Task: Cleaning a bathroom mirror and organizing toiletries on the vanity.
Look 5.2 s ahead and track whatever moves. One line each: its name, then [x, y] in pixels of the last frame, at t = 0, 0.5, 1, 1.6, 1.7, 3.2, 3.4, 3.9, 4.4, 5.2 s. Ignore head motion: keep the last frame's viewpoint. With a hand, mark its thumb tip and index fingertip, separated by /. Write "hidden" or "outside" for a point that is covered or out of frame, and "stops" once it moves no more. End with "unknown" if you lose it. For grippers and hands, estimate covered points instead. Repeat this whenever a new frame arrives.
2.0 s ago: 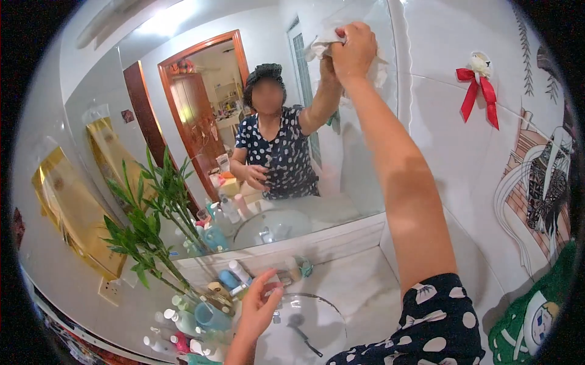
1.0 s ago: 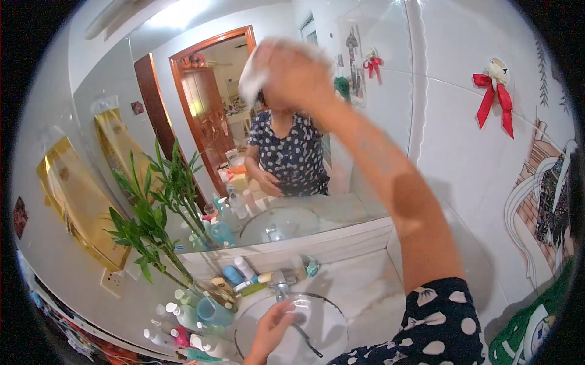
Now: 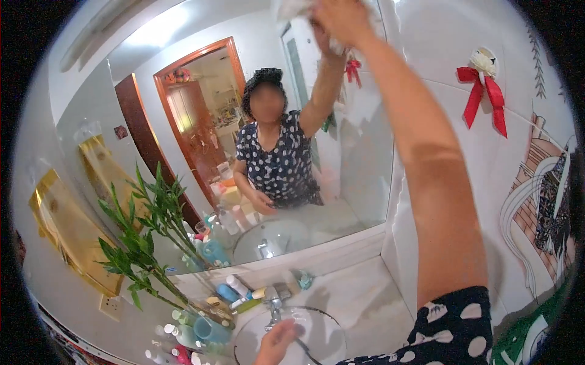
white paper towel: [322, 13] [368, 44] [159, 70] [234, 224] [239, 233] [323, 128] [315, 204] [367, 216] [280, 247] [280, 248]
left hand: [296, 330]/[297, 320] [298, 330]/[300, 322] [285, 339]/[285, 328] [294, 346]/[295, 334] [294, 346]/[294, 335] [300, 354]/[301, 345] [303, 355]/[303, 346] [303, 358]/[306, 350] [296, 362]/[298, 353] [296, 361]/[298, 353]
right hand: [320, 16]/outside [343, 35]/[351, 16] [128, 83]/[130, 56] [229, 243]/[212, 234] [236, 252]/[219, 243] [308, 148]/[312, 123] [308, 220]/[304, 203] [363, 228]/[366, 211] [281, 263]/[266, 246] [277, 262]/[265, 258]

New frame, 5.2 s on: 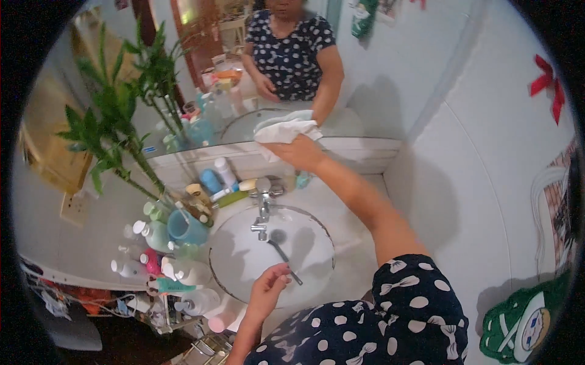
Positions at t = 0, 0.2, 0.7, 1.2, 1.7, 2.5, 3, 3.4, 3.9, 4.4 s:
white paper towel: [288, 133] [357, 137] [397, 146] [345, 156] [306, 158] [357, 182] [318, 193] [327, 177] [366, 179] [318, 180]
left hand: [285, 277]/[287, 266] [295, 276]/[297, 266] [299, 279]/[301, 268] [298, 278]/[300, 267] [292, 278]/[294, 268] [301, 281]/[302, 271] [302, 291]/[303, 280] [297, 292]/[297, 282] [294, 286]/[294, 277] [300, 284]/[301, 275]
right hand: [280, 150]/[268, 142] [343, 153]/[335, 143] [388, 148]/[394, 142] [328, 156]/[330, 148] [304, 161]/[302, 155] [361, 181]/[359, 175] [322, 192]/[320, 186] [319, 183]/[320, 180] [368, 180]/[367, 177] [317, 185]/[317, 181]

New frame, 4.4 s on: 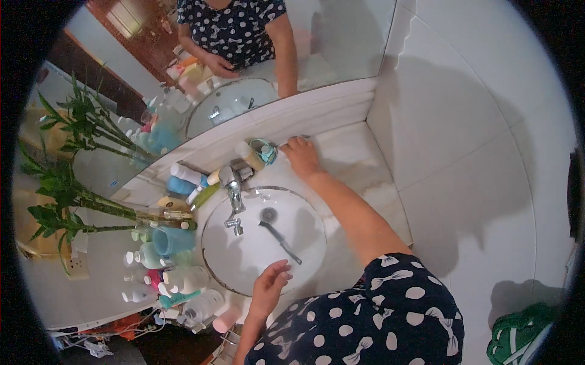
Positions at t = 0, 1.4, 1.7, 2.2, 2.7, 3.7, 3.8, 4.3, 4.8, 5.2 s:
white paper towel: [289, 146] [361, 120] [356, 125] [341, 156] [356, 159] [325, 156] [326, 153] [366, 123] [384, 165] [373, 148]
right hand: [289, 152]/[287, 147] [355, 130]/[359, 127] [344, 132]/[348, 130] [335, 147]/[328, 143] [363, 156]/[367, 149] [302, 152]/[301, 146] [301, 152]/[300, 145] [358, 130]/[361, 126] [376, 173]/[380, 166] [355, 131]/[358, 128]

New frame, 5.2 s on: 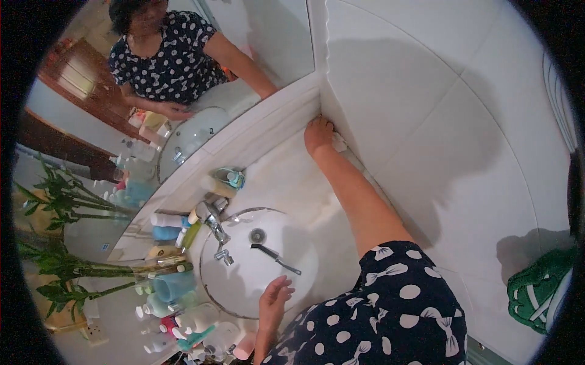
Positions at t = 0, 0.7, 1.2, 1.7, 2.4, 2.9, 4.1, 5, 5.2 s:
white paper towel: [336, 141] hidden hidden [372, 183] [340, 239] [339, 228] [344, 152] [317, 141] [316, 120]
left hand: [286, 289]/[285, 278] [291, 293]/[291, 281] [286, 292]/[284, 281] [301, 301]/[302, 289] [298, 317]/[299, 303] [299, 316]/[300, 303] [294, 309]/[293, 298] [279, 306]/[277, 296] [277, 306]/[274, 297]
right hand: [313, 131]/[316, 127] [350, 171]/[350, 157] [316, 130]/[318, 125] [368, 193]/[369, 186] [351, 238]/[336, 213] [345, 236]/[331, 225] [343, 165]/[345, 156] [323, 144]/[327, 138] [307, 131]/[312, 127]

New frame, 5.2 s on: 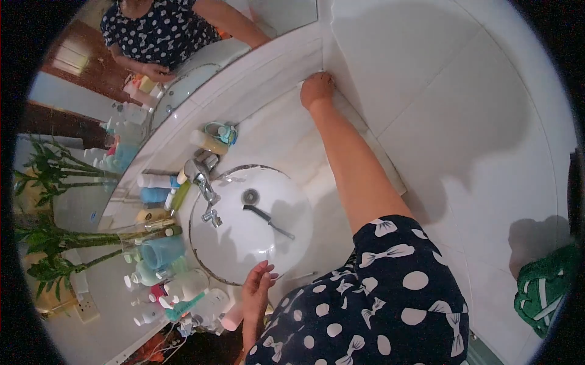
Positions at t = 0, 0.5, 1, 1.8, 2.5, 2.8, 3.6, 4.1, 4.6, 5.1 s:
white paper towel: [322, 77] [369, 148] [390, 184] [381, 171] [378, 166] [375, 201] [366, 193] [328, 251] [364, 208] [341, 210]
left hand: [269, 274]/[267, 263] [279, 274]/[280, 261] [280, 283]/[282, 270] [290, 283]/[292, 270] [293, 284]/[295, 270] [293, 284]/[295, 272] [307, 287]/[308, 273] [348, 219]/[357, 206] [330, 216]/[339, 203] [335, 216]/[340, 202]
right hand: [311, 88]/[316, 83] [372, 159]/[374, 142] [390, 192]/[397, 178] [383, 179]/[390, 166] [377, 166]/[380, 156] [374, 209]/[379, 198] [371, 188]/[371, 180] [324, 256]/[325, 243] [359, 215]/[359, 208] [332, 225]/[337, 214]

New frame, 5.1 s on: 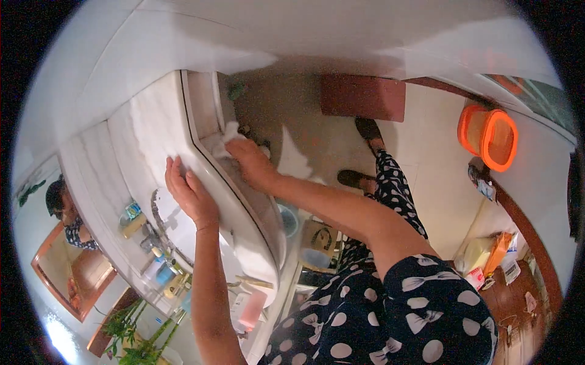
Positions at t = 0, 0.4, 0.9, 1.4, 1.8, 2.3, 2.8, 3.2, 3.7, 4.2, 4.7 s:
white paper towel: [225, 141] [258, 159] [237, 129] [232, 131] [267, 186] [236, 132] [227, 124] [259, 127] [223, 79] [236, 165] [200, 136]
right hand: [239, 158]/[227, 147] [264, 175]/[252, 163] [242, 144]/[235, 138] [243, 139]/[234, 131] [273, 193]/[267, 185] [247, 144]/[242, 138] [235, 131]/[228, 126] [268, 125]/[257, 113] [213, 90]/[213, 82] [240, 171]/[235, 160] [213, 145]/[208, 134]

